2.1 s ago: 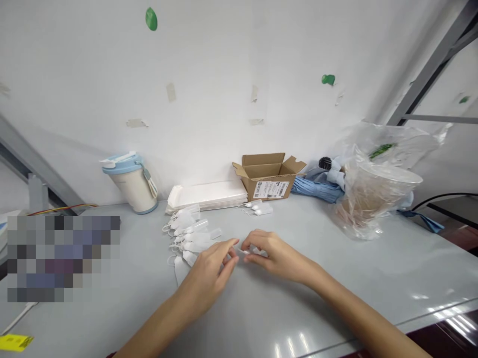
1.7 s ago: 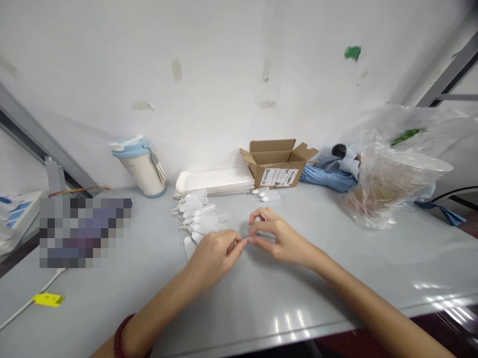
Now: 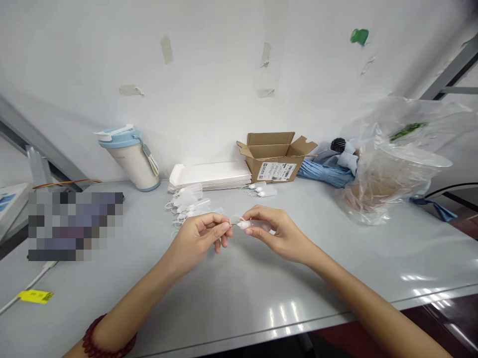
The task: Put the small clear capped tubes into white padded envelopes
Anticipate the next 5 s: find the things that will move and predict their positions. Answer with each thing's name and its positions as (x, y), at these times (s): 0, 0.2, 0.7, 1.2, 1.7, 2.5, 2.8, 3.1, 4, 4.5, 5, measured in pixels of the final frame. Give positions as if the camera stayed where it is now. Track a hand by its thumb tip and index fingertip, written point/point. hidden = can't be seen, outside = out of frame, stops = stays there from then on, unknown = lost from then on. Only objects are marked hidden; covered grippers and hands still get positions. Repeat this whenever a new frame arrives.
small clear tube with white cap and loop: (252, 225) (252, 226) (250, 227) (248, 230) (243, 228) (188, 201) (190, 198) hidden hidden hidden hidden
small clear tube with white cap and loop: hidden hidden hidden hidden (263, 234) (257, 220) (256, 222) (250, 220) (248, 218) (249, 219) (246, 223)
left hand: (231, 223)/(232, 233) (231, 223)/(232, 231) (231, 226)/(231, 234) (232, 228)/(233, 234) (221, 222)/(220, 231) (177, 194)/(177, 206) (178, 192)/(179, 201) (211, 212)/(213, 211) (230, 233)/(225, 239) (227, 226)/(227, 228) (229, 227)/(231, 235)
right hand: (246, 228)/(242, 225) (246, 229)/(242, 226) (244, 230)/(240, 229) (240, 232)/(237, 231) (240, 236)/(238, 227) (254, 232)/(250, 218) (260, 225)/(252, 219) (252, 223)/(246, 222) (251, 217)/(244, 220) (251, 218)/(244, 221) (248, 224)/(240, 226)

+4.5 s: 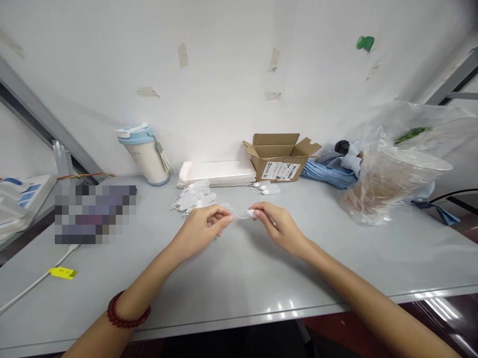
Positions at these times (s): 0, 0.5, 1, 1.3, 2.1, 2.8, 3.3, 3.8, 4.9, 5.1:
small clear tube with white cap and loop: (254, 213) (252, 216) (251, 219) (252, 218) (250, 226) (251, 224) (252, 223) (205, 198) hidden hidden
small clear tube with white cap and loop: (272, 191) (272, 191) (272, 191) (272, 191) (272, 191) (272, 191) (272, 191) (272, 191) (259, 203) (257, 206)
left hand: (234, 218)/(233, 221) (235, 219)/(237, 226) (236, 221)/(238, 229) (237, 220)/(238, 229) (235, 226)/(241, 232) (238, 226)/(241, 234) (238, 226)/(242, 234) (192, 193)/(195, 199) (232, 215)/(234, 211) (238, 220)/(239, 216)
right hand: (256, 211)/(249, 214) (253, 217)/(246, 219) (253, 218)/(244, 220) (254, 217)/(246, 219) (251, 224)/(243, 227) (250, 226)/(246, 228) (247, 225)/(243, 226) (271, 200)/(270, 189) (265, 200)/(260, 205) (263, 200)/(257, 209)

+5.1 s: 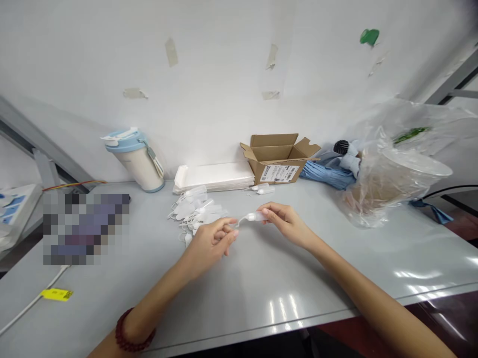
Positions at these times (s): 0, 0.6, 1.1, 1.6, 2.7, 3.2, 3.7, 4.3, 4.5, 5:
small clear tube with white cap and loop: (256, 216) (252, 224) (252, 221) (250, 223) (248, 226) (251, 224) (250, 225) (249, 227) (251, 223) (252, 225)
left hand: (237, 231)/(238, 225) (237, 225)/(237, 238) (233, 223)/(237, 236) (233, 222)/(236, 234) (231, 221)/(238, 229) (231, 222)/(238, 229) (234, 224)/(236, 236) (238, 226)/(241, 236) (247, 235)/(248, 233) (236, 226)/(239, 225)
right hand: (262, 210)/(256, 217) (258, 215)/(253, 227) (259, 214)/(253, 227) (258, 216)/(257, 231) (259, 219)/(252, 230) (261, 217)/(253, 228) (260, 218)/(252, 228) (260, 221)/(248, 228) (262, 218)/(252, 226) (262, 216)/(255, 229)

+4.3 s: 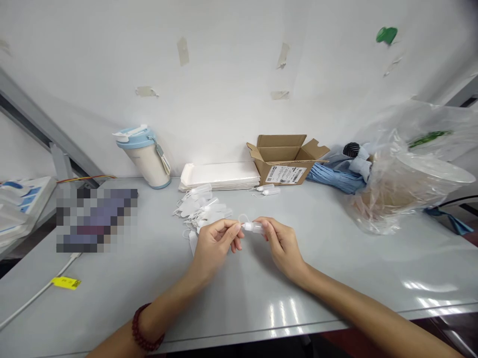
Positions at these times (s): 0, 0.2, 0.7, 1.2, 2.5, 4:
small clear tube with white cap and loop: (254, 228) (256, 224) (257, 225) (218, 199) hidden hidden
small clear tube with white cap and loop: (272, 192) (272, 192) (272, 192) (272, 192) (265, 208) (255, 230)
left hand: (243, 226)/(245, 236) (251, 235)/(252, 233) (241, 226)/(243, 225) (208, 209)/(209, 213) (232, 223)/(234, 215) (238, 225)/(237, 238)
right hand: (265, 222)/(252, 229) (267, 219)/(257, 227) (268, 217)/(259, 230) (268, 203)/(264, 197) (264, 209)/(257, 208) (256, 222)/(250, 232)

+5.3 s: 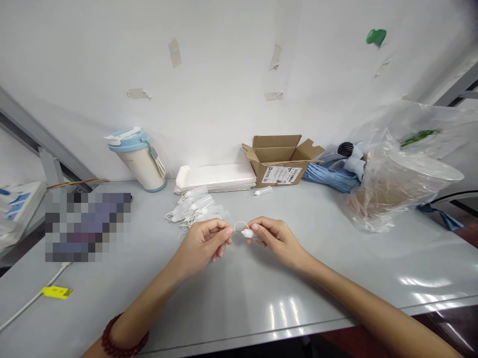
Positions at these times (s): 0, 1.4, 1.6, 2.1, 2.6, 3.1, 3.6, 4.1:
left hand: (233, 229)/(232, 242) (237, 235)/(238, 242) (236, 235)/(237, 242) (229, 228)/(230, 234) (237, 236)/(239, 241) (236, 234)/(238, 238) (240, 236)/(241, 240) (240, 237)/(242, 235)

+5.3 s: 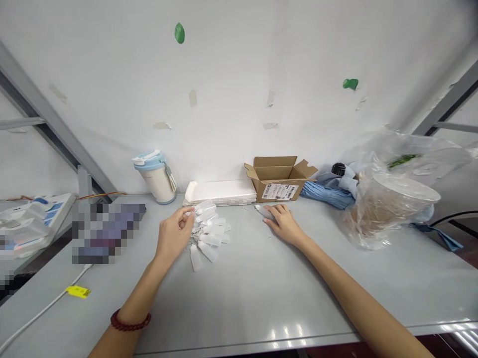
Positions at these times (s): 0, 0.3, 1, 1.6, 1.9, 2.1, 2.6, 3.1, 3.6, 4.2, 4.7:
small clear tube with white cap and loop: (264, 211) (260, 213) (253, 231) (248, 234) (250, 232) (250, 233) (251, 233) (250, 234) (249, 239) (248, 242) (215, 217)
left hand: (194, 214)/(195, 211) (216, 226)/(219, 226) (231, 238)/(236, 237) (233, 236)/(233, 241) (233, 235)/(233, 240) (235, 235)/(234, 241) (235, 235)/(234, 241) (236, 238)/(234, 244) (237, 242)/(235, 250) (240, 246)/(238, 253) (202, 221)/(202, 224)
right hand: (266, 218)/(263, 207) (264, 220)/(256, 216) (255, 228)/(253, 231) (254, 228)/(251, 234) (255, 227)/(253, 232) (255, 227)/(253, 233) (256, 227)/(253, 234) (254, 230)/(251, 235) (251, 234)/(250, 244) (252, 232)/(254, 245) (266, 219)/(256, 225)

